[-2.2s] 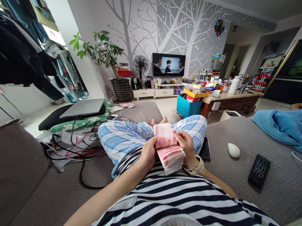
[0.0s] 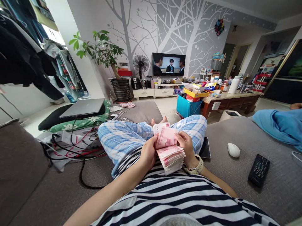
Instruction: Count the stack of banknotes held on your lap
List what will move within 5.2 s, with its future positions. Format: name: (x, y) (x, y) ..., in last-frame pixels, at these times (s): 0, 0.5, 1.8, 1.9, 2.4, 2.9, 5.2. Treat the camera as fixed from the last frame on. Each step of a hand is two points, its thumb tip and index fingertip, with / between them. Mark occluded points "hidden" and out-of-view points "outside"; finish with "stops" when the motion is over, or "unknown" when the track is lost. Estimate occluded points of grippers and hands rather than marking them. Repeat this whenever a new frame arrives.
stack of banknotes: (168, 149) (168, 149) (169, 149) (169, 150) (170, 150) (170, 150) (171, 129)
left hand: (159, 136)/(161, 137) (159, 138)/(161, 139) (161, 137)/(163, 137) (162, 137)/(164, 137) (163, 137)/(164, 138) (162, 137)/(163, 139) (164, 130)/(169, 127)
right hand: (175, 134)/(179, 142) (174, 135)/(175, 140) (172, 136)/(175, 136) (172, 135)/(174, 136) (173, 134)/(174, 140) (173, 134)/(174, 139) (174, 129)/(171, 125)

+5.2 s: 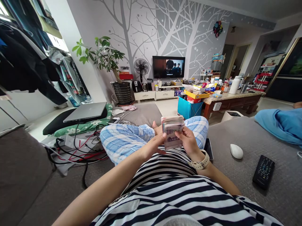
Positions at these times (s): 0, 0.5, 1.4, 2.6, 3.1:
stack of banknotes: (172, 131) (166, 146) (158, 146) stops
left hand: (165, 132)/(170, 129) (164, 133)/(167, 122) (154, 133)/(158, 127) (154, 133)/(156, 124) (154, 134)/(155, 122)
right hand: (175, 132)/(172, 128) (167, 140)/(165, 137) (164, 166)/(162, 153) stops

